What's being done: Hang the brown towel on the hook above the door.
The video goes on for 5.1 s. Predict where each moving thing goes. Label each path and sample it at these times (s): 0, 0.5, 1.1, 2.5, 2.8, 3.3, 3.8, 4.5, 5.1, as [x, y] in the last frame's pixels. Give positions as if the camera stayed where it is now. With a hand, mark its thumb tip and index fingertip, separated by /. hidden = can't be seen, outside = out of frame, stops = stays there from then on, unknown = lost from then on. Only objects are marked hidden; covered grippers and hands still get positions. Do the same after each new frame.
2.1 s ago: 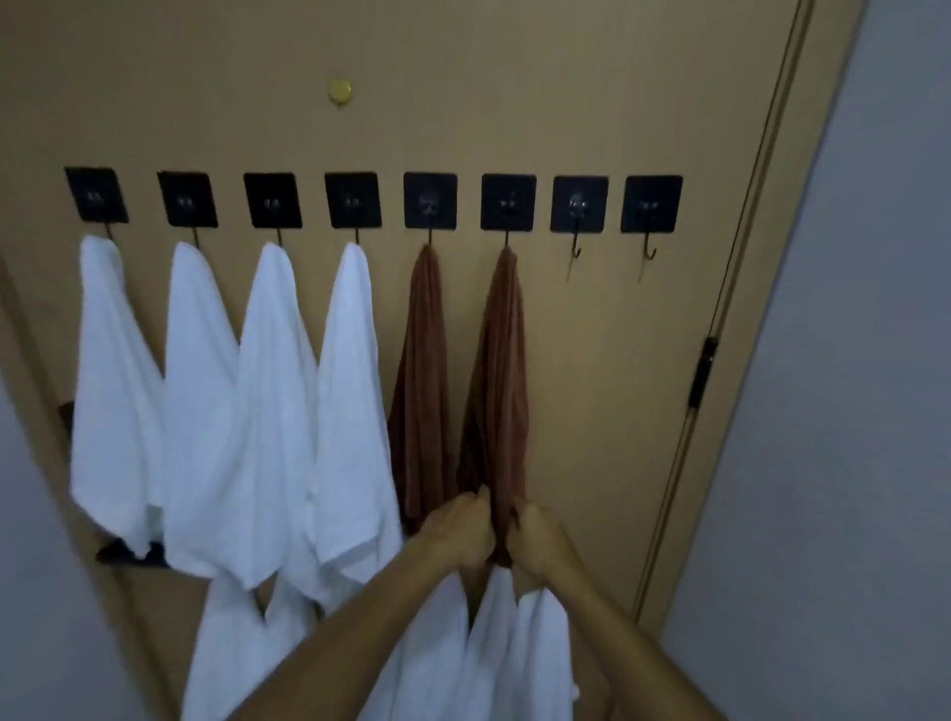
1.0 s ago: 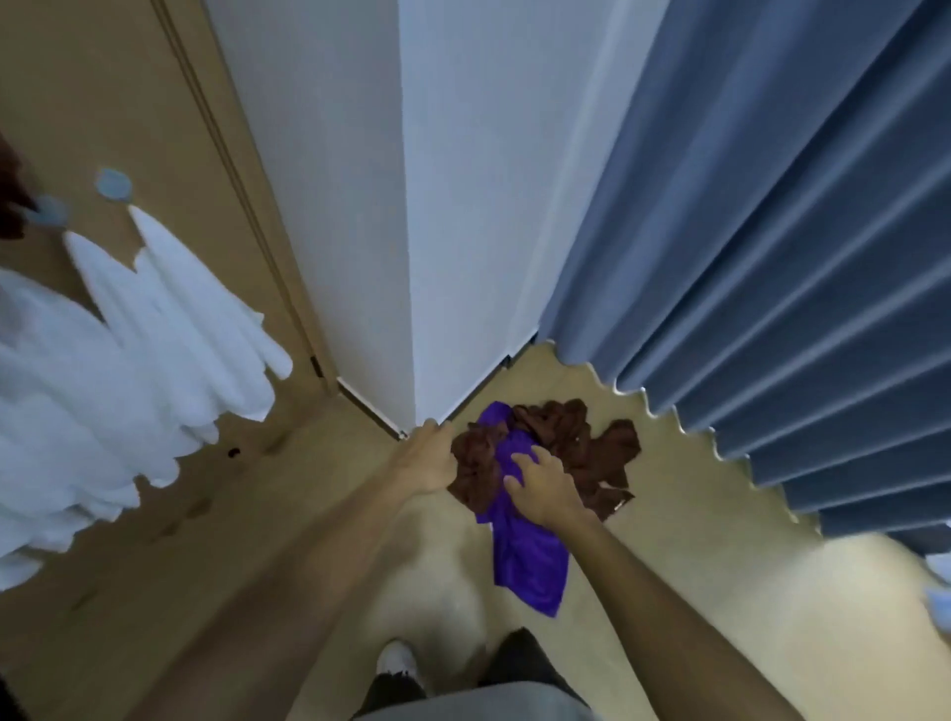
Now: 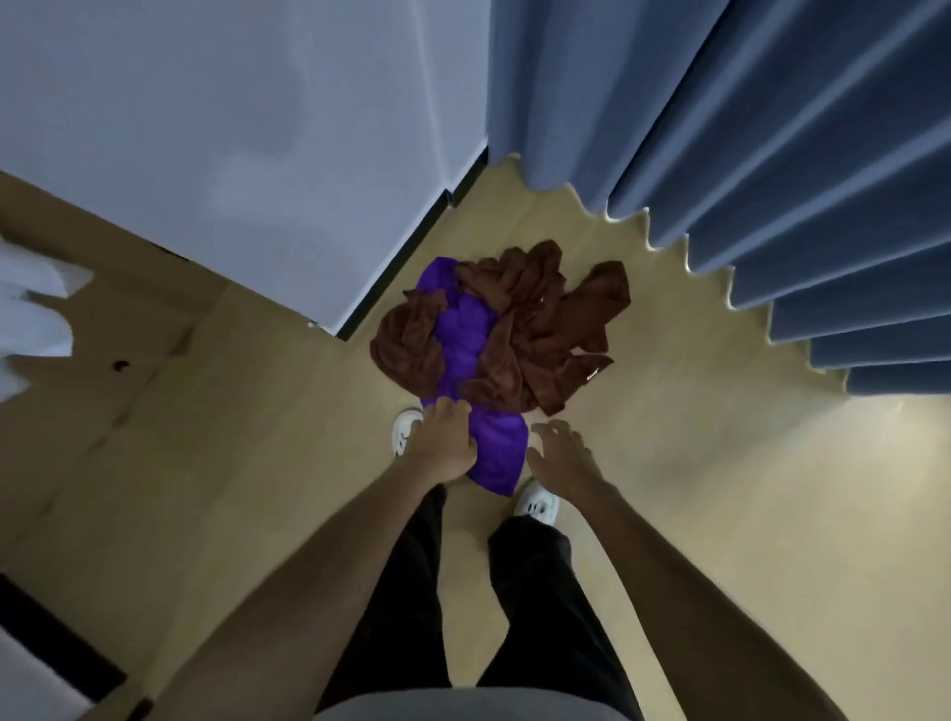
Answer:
brown towel: [520, 366] [513, 354] [513, 348] hidden hidden hidden hidden hidden hidden
left hand: [467, 438]/[464, 410] [461, 391]/[460, 371] [458, 387]/[460, 371] unknown
right hand: [532, 449]/[535, 423] [498, 380]/[497, 381] [483, 367]/[480, 376] unknown

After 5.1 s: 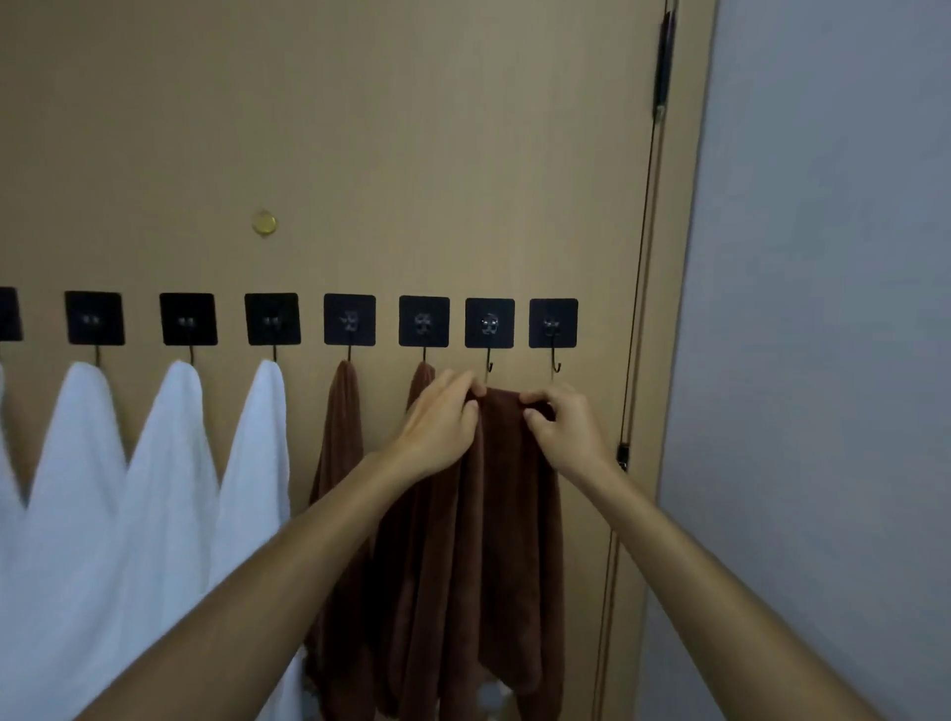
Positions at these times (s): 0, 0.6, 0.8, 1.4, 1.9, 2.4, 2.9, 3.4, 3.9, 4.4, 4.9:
brown towel: [490, 557] [491, 525] [490, 545] [490, 533] stops
left hand: [476, 397]/[487, 396] [482, 402]/[475, 385] [485, 454]/[468, 409] outside outside unknown
right hand: [525, 406]/[518, 392] [497, 398]/[491, 384] [492, 449]/[481, 425] outside outside unknown

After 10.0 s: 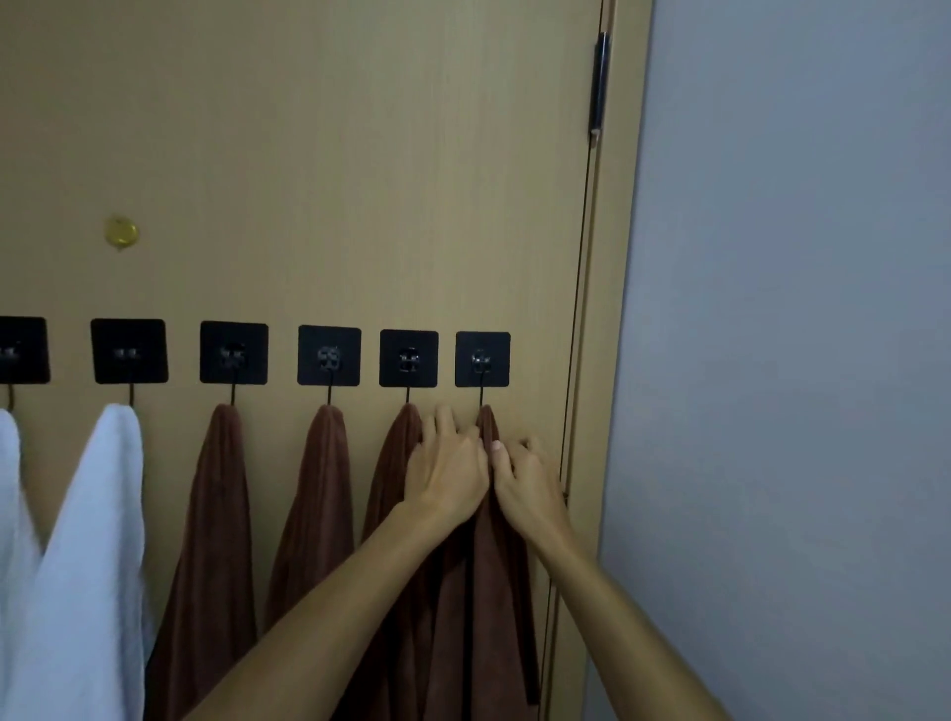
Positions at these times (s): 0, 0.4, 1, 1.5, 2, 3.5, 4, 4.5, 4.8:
brown towel: [483, 580] [487, 628] outside stops
left hand: [478, 432]/[470, 428] [481, 569]/[463, 509] outside unknown
right hand: [498, 441]/[486, 460] [492, 555]/[477, 525] outside unknown

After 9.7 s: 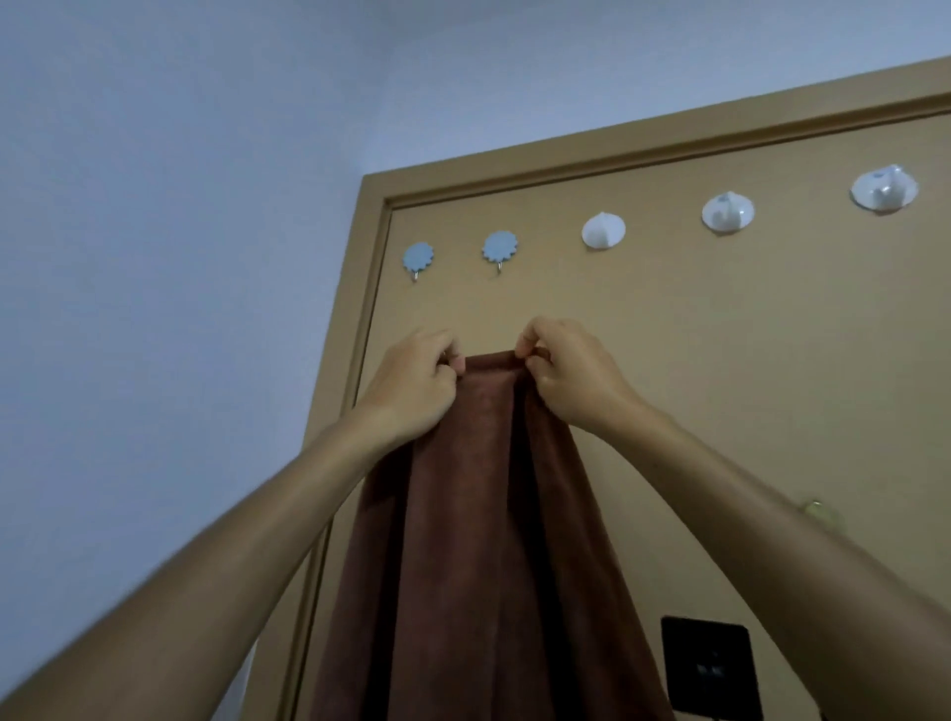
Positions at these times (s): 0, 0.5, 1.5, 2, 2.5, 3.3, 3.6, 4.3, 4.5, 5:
brown towel: [475, 550] [409, 418] [391, 484] [391, 451] [391, 451] hidden hidden hidden hidden hidden
left hand: [437, 370]/[459, 373] [383, 276]/[393, 267] [391, 380]/[390, 343] [368, 634]/[385, 553] outside unknown
right hand: [534, 355]/[517, 354] [422, 298]/[428, 279] [400, 388]/[415, 347] [432, 667]/[421, 616] outside unknown

